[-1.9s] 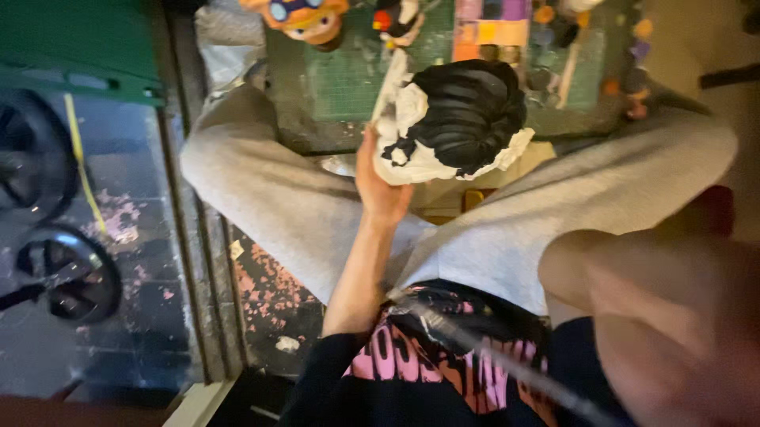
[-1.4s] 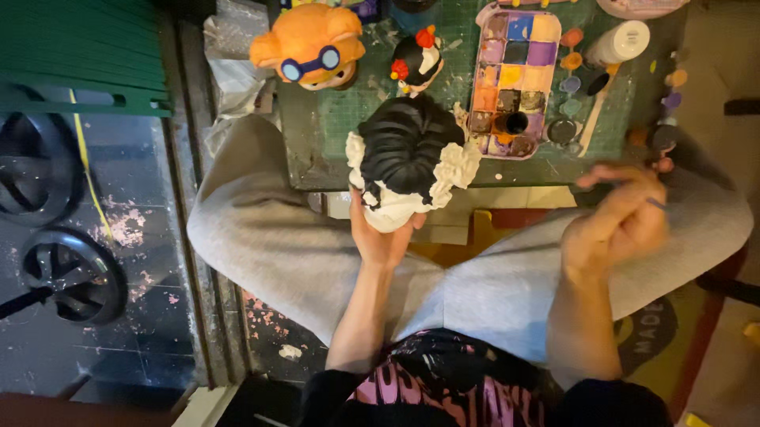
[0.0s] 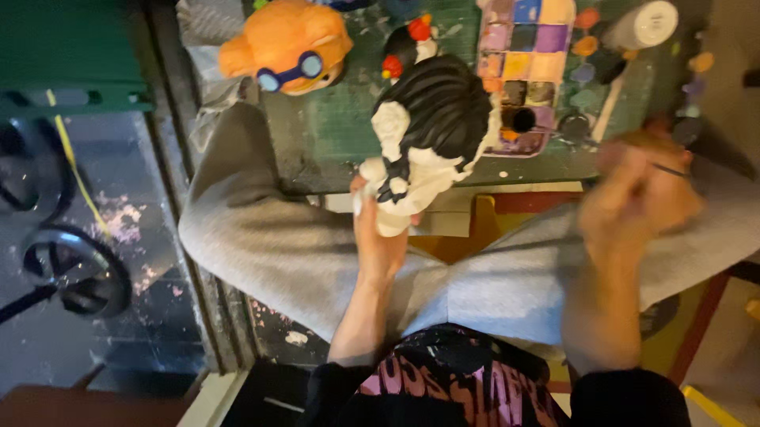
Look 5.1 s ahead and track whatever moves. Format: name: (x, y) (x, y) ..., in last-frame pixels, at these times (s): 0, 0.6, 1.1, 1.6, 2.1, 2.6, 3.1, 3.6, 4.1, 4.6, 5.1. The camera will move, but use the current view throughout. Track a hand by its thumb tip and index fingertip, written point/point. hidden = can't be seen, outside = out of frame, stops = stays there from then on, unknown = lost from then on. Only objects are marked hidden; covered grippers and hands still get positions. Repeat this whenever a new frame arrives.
white plaster figurine with black hair: (422, 142) (466, 179) (459, 258) (461, 246) (457, 249) (443, 246) (436, 247) (436, 245) (443, 247) (440, 249) (438, 251)
thin blue paintbrush: (665, 168) (677, 228) (625, 338) (577, 400) (559, 402) (539, 382) (524, 389) (518, 385) (546, 358) (542, 359) (538, 354)
left hand: (365, 193)/(374, 174) (422, 243)/(395, 204) (429, 290)/(405, 264) (448, 319)/(427, 300) (449, 327)/(428, 307) (442, 316)/(427, 298) (437, 314)/(423, 299) (433, 308)/(416, 292) (433, 310)/(416, 288) (431, 309)/(416, 286) (430, 303)/(414, 279)
right hand: (644, 151)/(619, 154) outside/(711, 249) (722, 378)/(697, 344) outside/(603, 399) outside/(563, 379) (532, 406)/(546, 364) (500, 406)/(519, 360) (497, 413)/(517, 360) (557, 387)/(551, 333) (544, 375)/(547, 335) (527, 355)/(531, 322)

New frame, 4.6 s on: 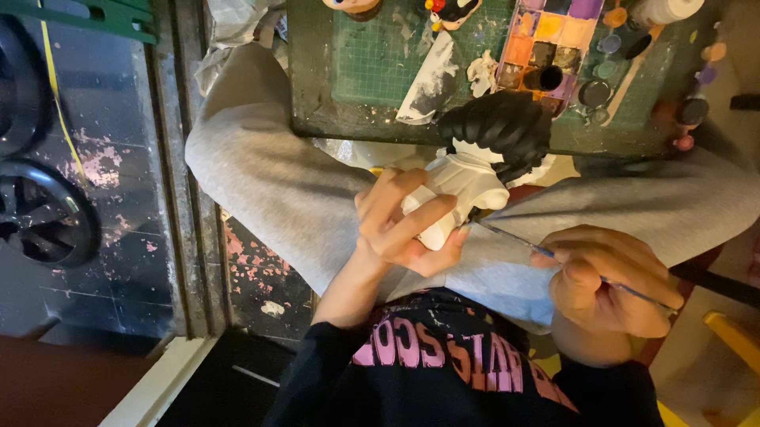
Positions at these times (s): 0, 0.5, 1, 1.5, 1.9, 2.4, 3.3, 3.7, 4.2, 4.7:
white plaster figurine with black hair: (479, 165) (476, 167) (505, 110) outside outside outside outside outside (539, 38) (506, 59)
thin blue paintbrush: (570, 263) (569, 255) (652, 241) (709, 204) (663, 141) (629, 96) (726, 67) (751, 158) (656, 253) (578, 254)
left hand: (459, 227)/(451, 198) (458, 221)/(450, 191) (484, 185)/(471, 147) (542, 106)/(546, 56) (514, 116)/(513, 69) (527, 89)/(525, 45) (511, 87)/(504, 40) (522, 107)/(521, 50) (540, 97)/(538, 27) (530, 82)/(515, 12)
right hand: (576, 268)/(573, 249) (563, 248)/(562, 232) (728, 273)/(700, 241) outside outside (609, 69)/(617, 81) outside/(729, 81) outside (642, 277)/(653, 263) (568, 317)/(587, 250)

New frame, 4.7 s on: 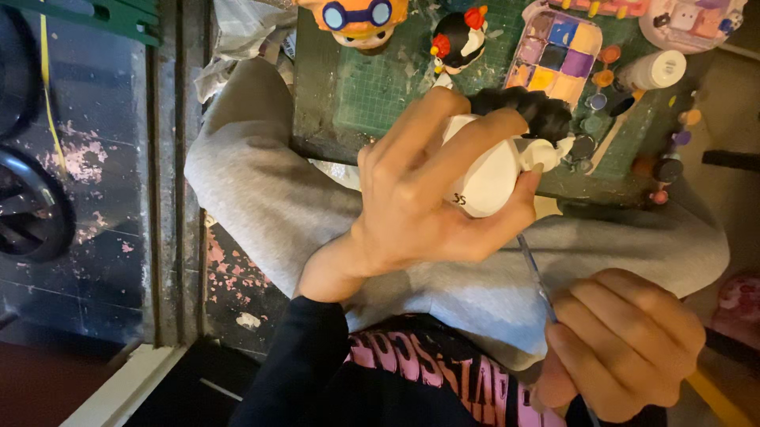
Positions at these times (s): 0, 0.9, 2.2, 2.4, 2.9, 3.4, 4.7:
white plaster figurine with black hair: (503, 154) (503, 157) (500, 157) (521, 155) (583, 176) (571, 171) (567, 163)
thin blue paintbrush: (556, 323) (560, 314) (569, 319) (678, 336) (655, 336) (643, 335) (656, 320)
left hand: (522, 173)/(514, 123) (526, 170)/(520, 120) (523, 185)/(524, 139) (528, 210)/(532, 166) (528, 271)/(529, 224) (530, 266)/(527, 223) (542, 258)/(546, 223)
right hand: (544, 384)/(564, 318) (553, 366)/(567, 301) (578, 376)/(589, 314) (651, 385)/(640, 326) (673, 401)/(650, 334) (673, 408)/(645, 326) (673, 393)/(661, 319)

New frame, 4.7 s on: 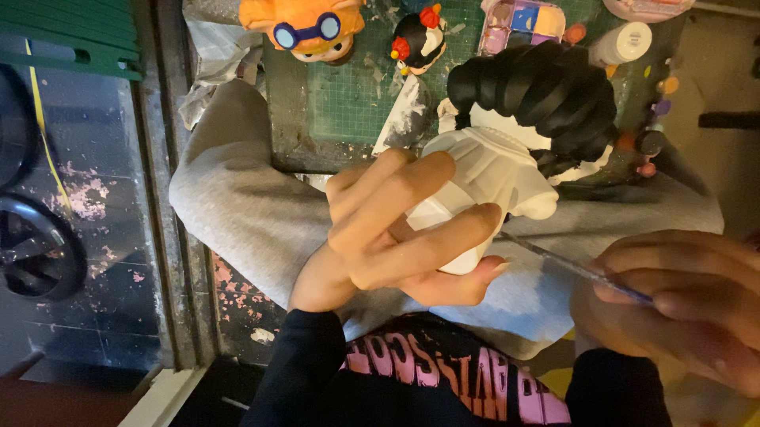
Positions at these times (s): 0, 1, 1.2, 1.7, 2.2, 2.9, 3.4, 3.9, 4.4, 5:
white plaster figurine with black hair: (508, 148) (499, 139) (496, 138) (493, 135) (477, 138) (487, 146) (480, 140) (479, 141) (477, 142) (473, 142)
thin blue paintbrush: (635, 294) (640, 290) (628, 289) (606, 293) (633, 296) (634, 282) (623, 278) (621, 268) (621, 271) (617, 280)
left hand: (499, 245)/(492, 210) (490, 228)/(483, 179) (484, 228)/(475, 179) (492, 216)/(477, 174) (477, 200)/(458, 153) (459, 202)/(437, 152) (472, 206)/(444, 159) (469, 211)/(445, 164) (474, 210)/(446, 167) (472, 202)/(443, 157)
right hand: (655, 367)/(642, 292) (684, 348)/(700, 291) (653, 358)/(655, 283) (575, 301)/(611, 281) (620, 304)/(648, 278) (689, 325)/(669, 276) (662, 318)/(650, 267) (634, 295)/(653, 292) (671, 308)/(676, 259) (637, 339)/(626, 276)

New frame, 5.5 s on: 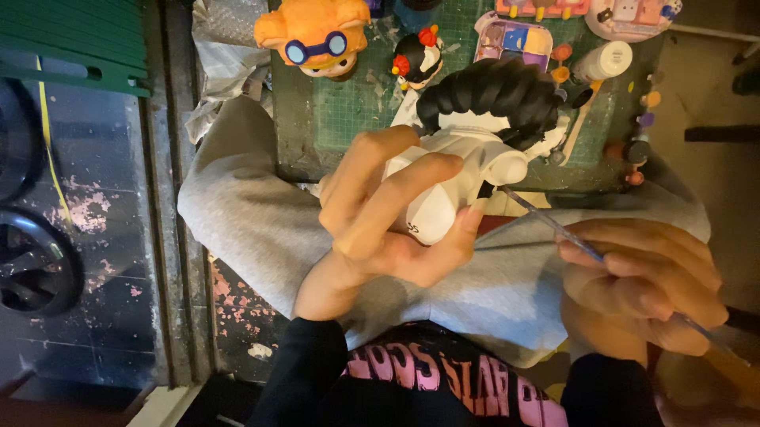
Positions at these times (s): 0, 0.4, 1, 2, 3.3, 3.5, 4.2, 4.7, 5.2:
white plaster figurine with black hair: (471, 145) (471, 148) (466, 152) (439, 162) (447, 204) (458, 214) (476, 226) (417, 225) (412, 200)
thin blue paintbrush: (612, 264) (610, 266) hidden (526, 301) (569, 201) (616, 226) (612, 193) (634, 284) (555, 276)
left hand: (472, 203)/(446, 157) (472, 206)/(446, 161) (475, 197)/(453, 155) (459, 165)/(441, 134) (462, 151)/(453, 139) (458, 140)/(461, 139) (401, 180)/(417, 117) (447, 276)/(407, 183) (451, 232)/(403, 180)

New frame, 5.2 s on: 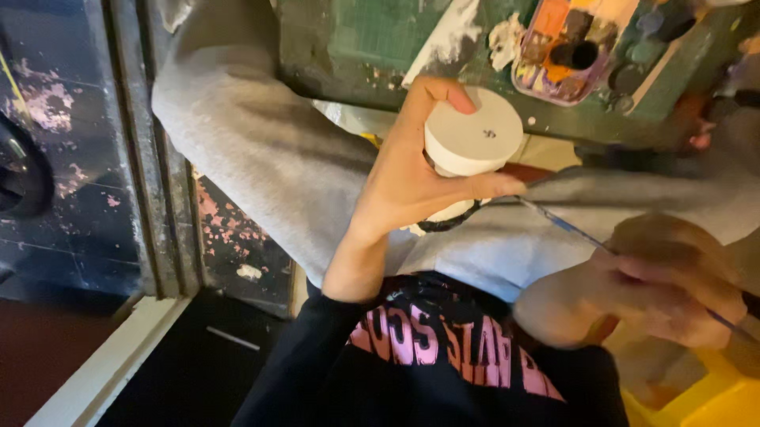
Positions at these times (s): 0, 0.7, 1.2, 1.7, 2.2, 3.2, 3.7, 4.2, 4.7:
white plaster figurine with black hair: (470, 145) (474, 151) (473, 153) (475, 155) (476, 157) (474, 159) (467, 148) (478, 131) (474, 127)
thin blue paintbrush: (623, 257) (601, 270) (589, 268) (587, 275) (593, 272) (580, 279) (628, 180) (672, 90) (639, 64)
left hand: (512, 192)/(464, 118) (517, 188)/(463, 132) (516, 190)/(462, 132) (515, 192)/(462, 135) (517, 196)/(464, 136) (514, 198)/(463, 137) (510, 179)/(459, 116) (518, 158)/(470, 98) (513, 153)/(465, 94)
right hand: (683, 314)/(671, 275) (614, 325)/(589, 257) (599, 320)/(580, 254) (564, 308)/(553, 247) (595, 309)/(583, 248) (553, 297)/(557, 252) (730, 190)/(698, 172) (689, 76)/(660, 87) (640, 47)/(627, 58)

